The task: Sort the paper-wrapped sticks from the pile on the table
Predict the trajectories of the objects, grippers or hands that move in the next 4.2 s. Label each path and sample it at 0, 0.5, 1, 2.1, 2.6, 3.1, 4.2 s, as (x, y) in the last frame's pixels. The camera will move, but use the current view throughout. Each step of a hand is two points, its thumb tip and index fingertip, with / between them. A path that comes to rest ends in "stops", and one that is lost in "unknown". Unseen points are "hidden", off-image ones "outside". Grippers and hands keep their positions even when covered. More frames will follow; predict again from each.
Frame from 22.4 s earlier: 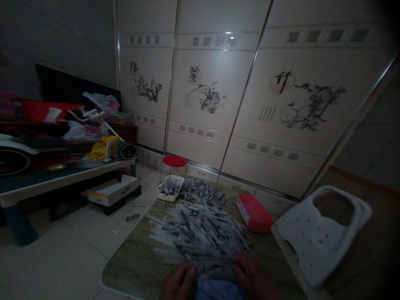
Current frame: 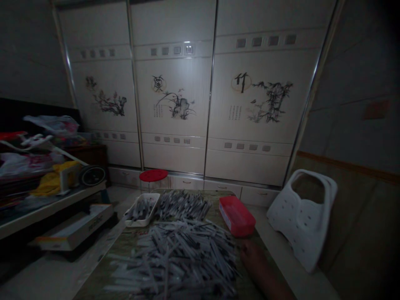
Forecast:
pile of paper-wrapped sticks: (178, 257) (179, 263) (176, 262) (174, 266) (177, 263) (175, 268) (179, 266)
right hand: (244, 252)/(241, 253) (238, 250)/(236, 251) (223, 255)/(223, 261) unknown

